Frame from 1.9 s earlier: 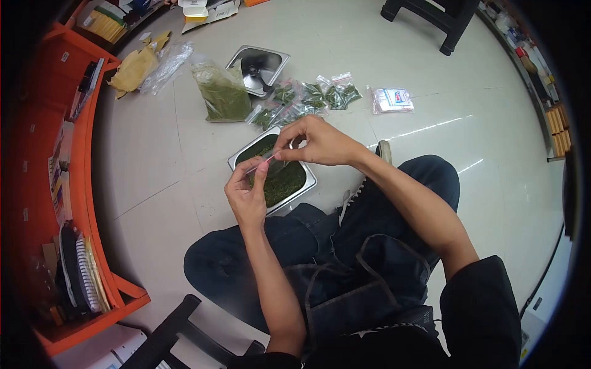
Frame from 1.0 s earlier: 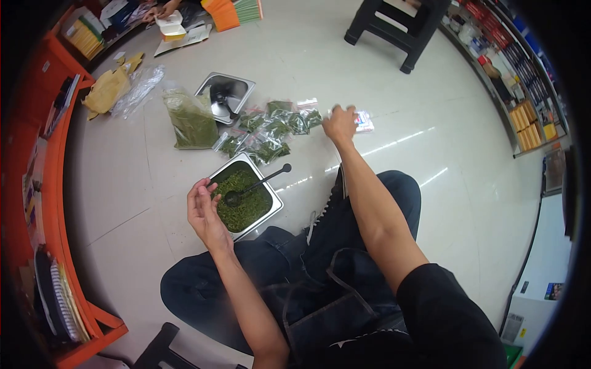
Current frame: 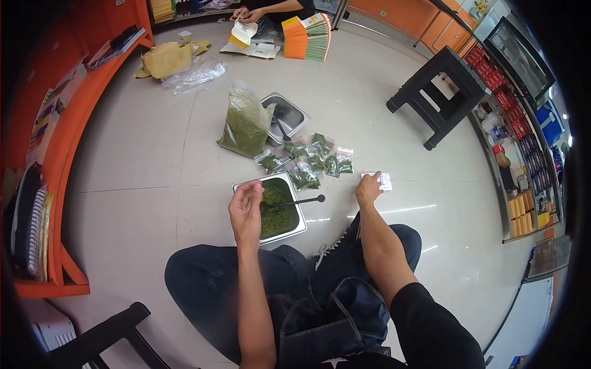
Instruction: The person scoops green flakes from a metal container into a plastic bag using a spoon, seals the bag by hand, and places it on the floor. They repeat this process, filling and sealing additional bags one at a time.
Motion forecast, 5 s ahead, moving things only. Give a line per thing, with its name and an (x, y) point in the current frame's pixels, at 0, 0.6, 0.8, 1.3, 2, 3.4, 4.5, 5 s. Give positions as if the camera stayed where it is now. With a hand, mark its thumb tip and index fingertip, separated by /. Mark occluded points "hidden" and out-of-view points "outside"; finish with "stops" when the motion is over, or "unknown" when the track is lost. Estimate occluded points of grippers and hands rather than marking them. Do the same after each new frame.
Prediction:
small clear zip bag: hidden hidden hidden (373, 176) (327, 193) (313, 211) (311, 207) (304, 204)
right hand: (365, 177)/(366, 179) (362, 176)/(363, 180) (363, 177)/(365, 181) (371, 160)/(373, 163) (338, 168)/(335, 170) (316, 208)/(314, 206) (313, 202)/(308, 198) (307, 210)/(308, 198)

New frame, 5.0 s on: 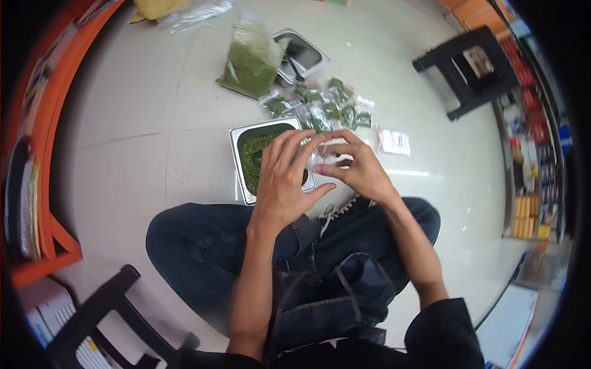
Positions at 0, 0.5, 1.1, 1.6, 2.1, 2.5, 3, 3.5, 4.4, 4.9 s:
black long-handled spoon: (291, 153) (291, 153) (291, 153) (274, 157) (295, 147) (299, 167) (297, 169) (293, 167) (310, 151) (317, 149)
small clear zip bag: (319, 161) (320, 177) (303, 171) (225, 158) (242, 162) (249, 162) (252, 161) (252, 161) (234, 158) (237, 157)
left hand: (327, 182)/(322, 142) (324, 182)/(330, 156) (315, 177)/(313, 159) (243, 139)/(233, 149) (263, 141)/(255, 150) (266, 141)/(262, 147) (268, 140)/(266, 147) (268, 140)/(266, 149) (249, 139)/(250, 150) (249, 139)/(246, 150)
right hand: (321, 168)/(323, 154) (325, 183)/(322, 176) (307, 187)/(303, 187) (309, 155)/(309, 141) (328, 157)/(329, 156) (324, 181)/(327, 185) (324, 178)/(327, 178) (319, 173)/(317, 167) (323, 158)/(317, 156) (321, 157)/(316, 158)

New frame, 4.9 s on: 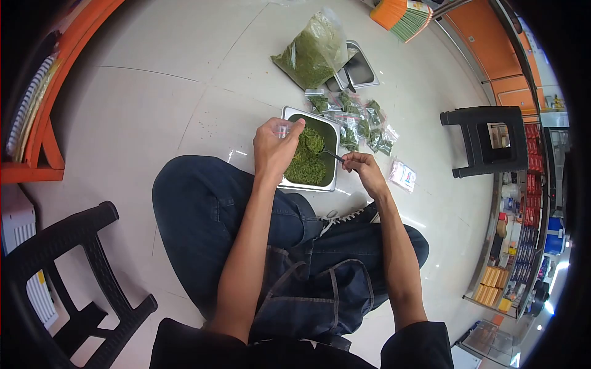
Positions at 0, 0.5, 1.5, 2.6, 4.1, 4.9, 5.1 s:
black long-handled spoon: (336, 157) (336, 155) (340, 157) (327, 154) (327, 167) stops
small clear zip bag: (282, 133) (283, 133) (317, 146) (300, 125) (346, 150) (346, 154) (348, 154)
left hand: (302, 121)/(291, 130) (305, 124)/(290, 131) (315, 153)/(329, 130) (328, 130)/(304, 107) (337, 139)/(338, 135) (339, 145)/(338, 140) (341, 148)/(341, 145)
right hand: (346, 164)/(342, 163) (350, 162)/(344, 160) (365, 171)/(363, 164) (348, 163)/(344, 158) (358, 150)/(356, 148) (357, 155)/(355, 153) (357, 155)/(357, 152)

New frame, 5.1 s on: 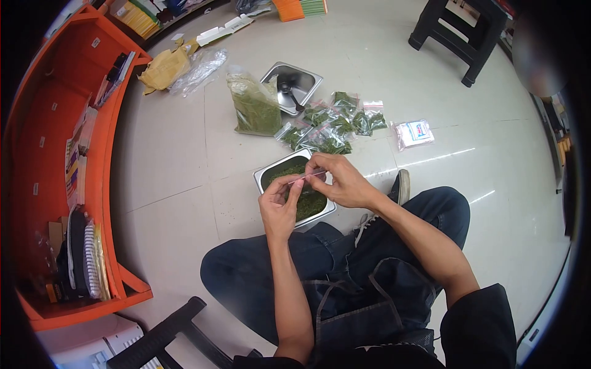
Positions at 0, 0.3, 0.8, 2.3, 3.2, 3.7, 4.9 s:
left hand: (299, 181)/(299, 177) (299, 181)/(300, 179) (295, 181)/(295, 176) (236, 183)/(236, 180) (240, 181)/(242, 178) stops
right hand: (309, 179)/(312, 174) (308, 183)/(310, 178) (314, 172)/(315, 169) (391, 139)/(390, 132) (391, 134)/(391, 129) (393, 135)/(394, 135) (398, 135)/(402, 137)

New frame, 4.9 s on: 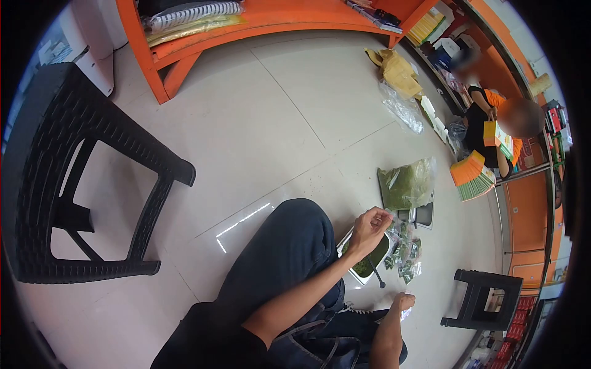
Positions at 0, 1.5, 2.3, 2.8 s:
left hand: (390, 216)/(388, 217) (408, 273)/(408, 272) (406, 274)/(403, 274) (406, 269)/(399, 272)
right hand: (404, 294)/(403, 297) (407, 281)/(414, 274) (403, 287)/(415, 267) (404, 284)/(413, 269)

